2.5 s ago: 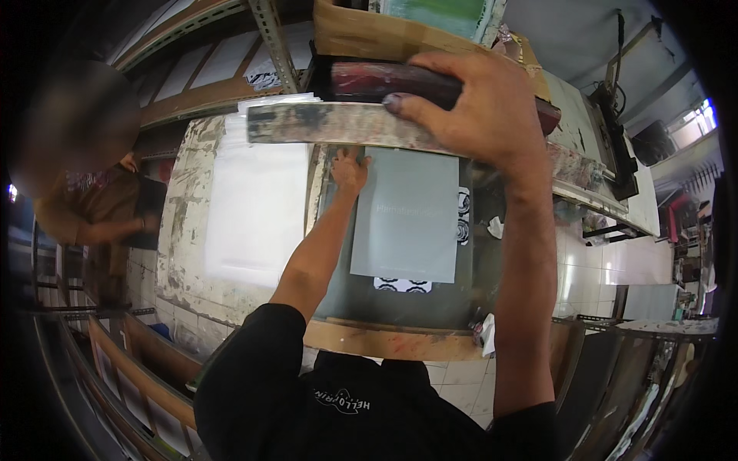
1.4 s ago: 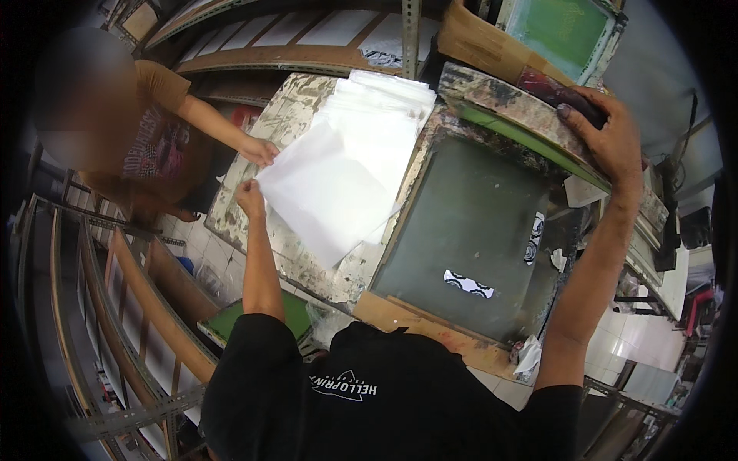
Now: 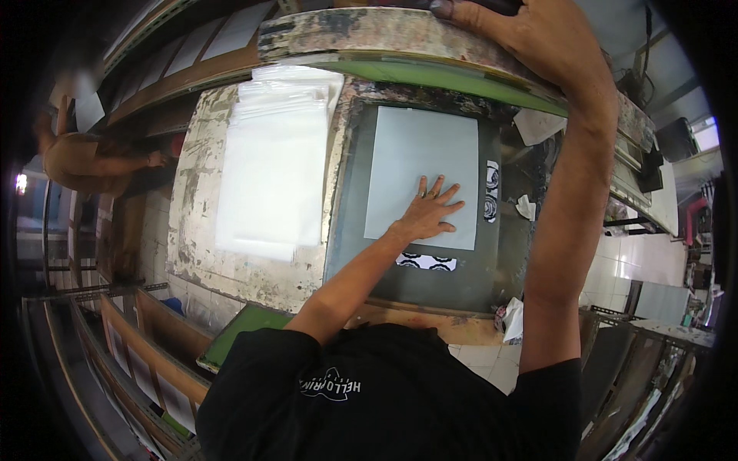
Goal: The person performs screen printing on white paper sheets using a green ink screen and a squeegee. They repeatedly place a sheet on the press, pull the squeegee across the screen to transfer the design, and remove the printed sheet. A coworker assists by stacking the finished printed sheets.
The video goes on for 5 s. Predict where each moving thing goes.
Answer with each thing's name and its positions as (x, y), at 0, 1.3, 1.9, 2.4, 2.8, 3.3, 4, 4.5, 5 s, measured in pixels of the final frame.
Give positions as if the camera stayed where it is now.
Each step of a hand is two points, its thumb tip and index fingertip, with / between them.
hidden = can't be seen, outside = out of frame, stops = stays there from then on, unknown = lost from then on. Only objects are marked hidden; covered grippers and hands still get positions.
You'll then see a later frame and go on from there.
wooden printing screen with green mesh: (455, 67) (418, 153) (427, 181) (421, 194) (419, 189) (424, 177) (435, 57) (446, 42) (450, 55)
dark red squeegee: (490, 6) (440, 178) (430, 227) (443, 109) (446, 100) (443, 213) (450, 9) outside (461, 10)
translucent white sheet: (423, 176) (405, 249) (405, 249) (405, 249) (405, 249) (405, 249) (405, 249) (433, 182) (346, 177)
left hand: (452, 232)/(461, 205) (357, 239)/(299, 170) (365, 278)/(341, 247) (362, 288)/(341, 253) (363, 285)/(339, 251) (362, 277)/(331, 244) (379, 120)/(369, 106) (393, 128)/(389, 127) (265, 156)/(266, 156)
right hand: (442, 14)/(477, 8) (441, 197)/(445, 156) (423, 241)/(418, 208) (443, 125)/(439, 94) (447, 108)/(436, 86) (442, 222)/(423, 197) (445, 28)/outside (448, 16)/outside (456, 30)/outside

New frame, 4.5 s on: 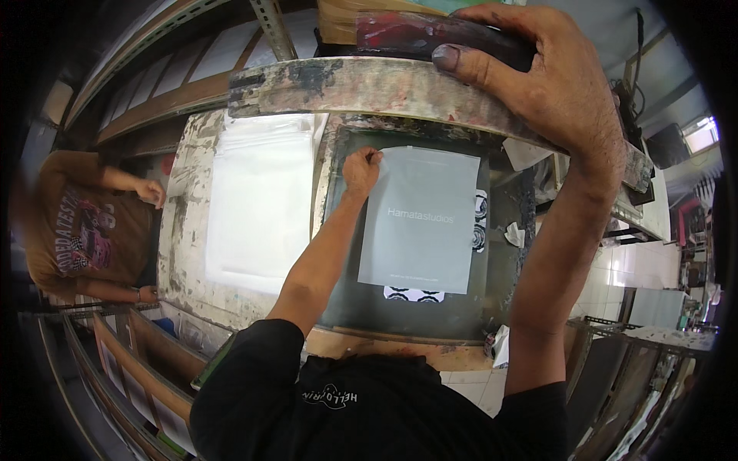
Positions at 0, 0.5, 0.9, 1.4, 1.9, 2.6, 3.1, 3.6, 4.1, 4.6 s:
wooden printing screen with green mesh: (432, 95) (437, 103) (437, 161) (416, 212) (418, 211) (416, 218) (422, 220) (418, 216) stops
dark red squeegee: (450, 40) (451, 51) (453, 129) (421, 279) (417, 272) (427, 123) stops
translucent white sheet: (420, 219) (333, 211) (275, 252) (244, 277) (244, 277) (244, 277) (244, 277) (244, 277) hidden hidden
small crumpled white wipe: (514, 235) (514, 235) (514, 235) hidden hidden hidden (519, 240) (443, 182) stops
translucent plastic solvent bottle: (526, 153) (526, 153) (526, 153) (526, 153) (526, 153) (526, 153) (526, 153) (526, 153) (512, 145) (524, 166)
left hand: (380, 156)/(376, 155) (252, 187)/(254, 187) (207, 214)/(196, 210) (358, 310)/(314, 266) (362, 312)/(327, 277) stops
right hand: (436, 67)/(462, 37) (445, 76)/(470, 29) (450, 138)/(473, 77) (432, 278)/(427, 252) (416, 288)/(406, 249) (424, 132)/(419, 97) (518, 237)/(523, 228) (492, 176)/(506, 159) (519, 159)/(525, 135) (503, 176)/(493, 161)

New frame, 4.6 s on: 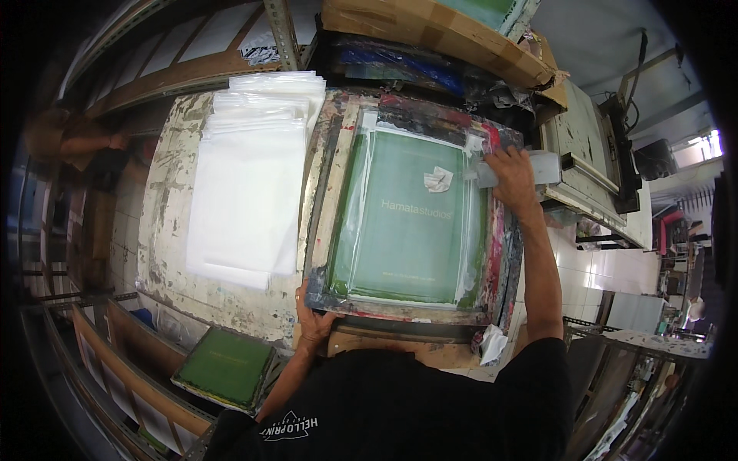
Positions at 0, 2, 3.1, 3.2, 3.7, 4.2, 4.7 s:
small crumpled white wipe: (437, 180) (409, 190) (457, 290) (433, 281) (403, 201) (466, 214) (448, 276)
translucent plastic solvent bottle: (521, 169) (534, 148) stops
right hand: (497, 177)/(488, 162) (394, 193)/(412, 175) (431, 287)/(450, 273) (410, 280)/(429, 263) (387, 199)/(405, 182) (453, 211)/(469, 205) (429, 270)/(437, 259)

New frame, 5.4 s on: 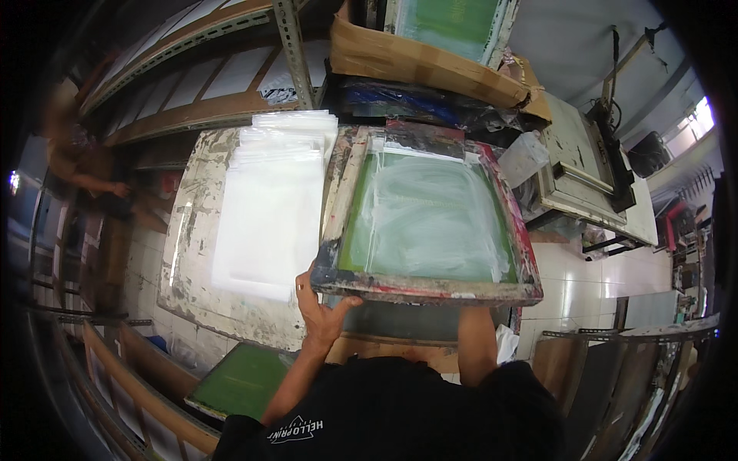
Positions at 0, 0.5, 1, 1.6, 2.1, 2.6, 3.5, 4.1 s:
wooden printing screen with green mesh: (429, 213) (423, 218) (427, 219) (428, 220) (420, 230) (418, 229) (419, 225) (414, 233)
dark red squeegee: (424, 139) (424, 139) (424, 139) (424, 139) (424, 139) (424, 139) (427, 282) (424, 137)
small crumpled white wipe: hidden hidden hidden hidden (548, 248) (511, 210) hidden hidden
left hand: (357, 295)/(325, 270) (358, 307)/(323, 278) (355, 301)/(320, 272) (353, 297)/(324, 277) (347, 311)/(323, 291) (354, 318)/(328, 294) (369, 321)/(333, 290) (366, 326)/(332, 297)
right hand: (465, 268)/(475, 259) (457, 266)/(469, 259) (435, 255)/(445, 241) (496, 282)/(474, 261) (544, 246)/(548, 237) (504, 205)/(514, 195) (419, 271)/(419, 236) (422, 134)/(424, 113)

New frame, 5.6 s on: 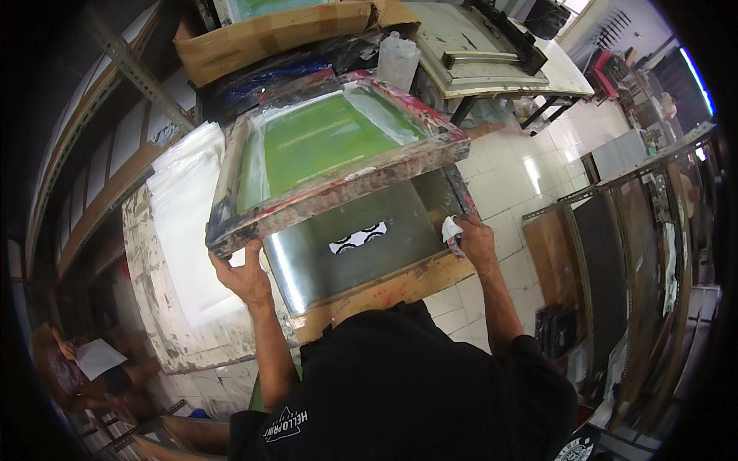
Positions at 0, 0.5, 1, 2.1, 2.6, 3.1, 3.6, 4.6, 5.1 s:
wooden printing screen with green mesh: (329, 144) (322, 148) (321, 151) (317, 159) (316, 158) (316, 160) (313, 155) (313, 100) (310, 78)
larger white rag: (452, 233) (441, 191) hidden hidden hidden hidden (490, 163) (461, 238) (461, 238)
left hand: (253, 233)/(225, 226) (261, 238)/(222, 229) (286, 257)/(245, 247) (304, 267)/(266, 259) (306, 272)/(254, 258) (302, 273)/(255, 259) (289, 253)/(247, 241) (325, 339)/(312, 348) (287, 309)/(284, 318)
right hand: (465, 230)/(456, 219) (446, 197)/(447, 182) (419, 181)/(409, 177) (364, 169)/(341, 166) (342, 173)/(324, 172) (343, 176)/(328, 174) (482, 171)/(480, 162) (410, 87)/(445, 42) (416, 56)/(444, 13)

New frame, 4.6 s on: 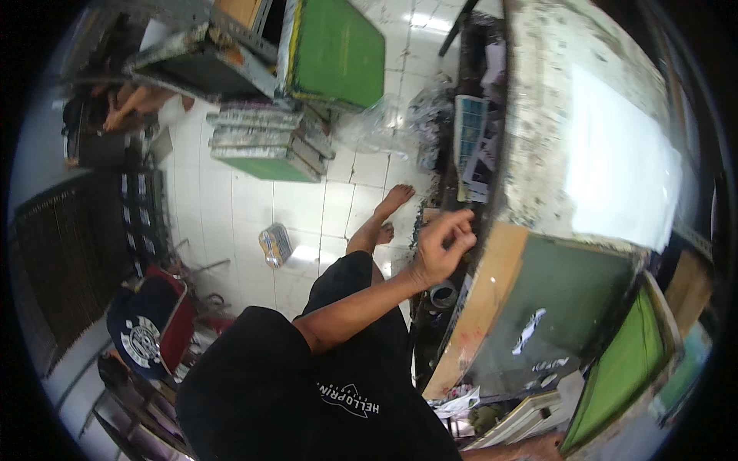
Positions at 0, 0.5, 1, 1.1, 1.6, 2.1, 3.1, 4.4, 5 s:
wooden printing screen with green mesh: (617, 369) (624, 365) (621, 365) (626, 361) (624, 374) (630, 378) (626, 391) (585, 329) (579, 316)
scrap sheet with red and blue prints: hidden (516, 143) (517, 146) (508, 144) (459, 155) (669, 287) (582, 320) hidden hidden
left hand: (469, 239)/(469, 214) (484, 159)/(474, 144) (488, 155)/(482, 148) (485, 150)/(479, 144) (417, 115)/(416, 104) (577, 366)/(606, 364) (570, 248)/(591, 230) (537, 294)/(570, 240) (518, 288)/(555, 242)
right hand: (571, 435)/outside (577, 450)/outside (576, 445)/outside (576, 446)/outside (576, 439)/outside (584, 440)/outside (582, 440)/outside (566, 388)/(581, 403) (611, 318)/(624, 317)

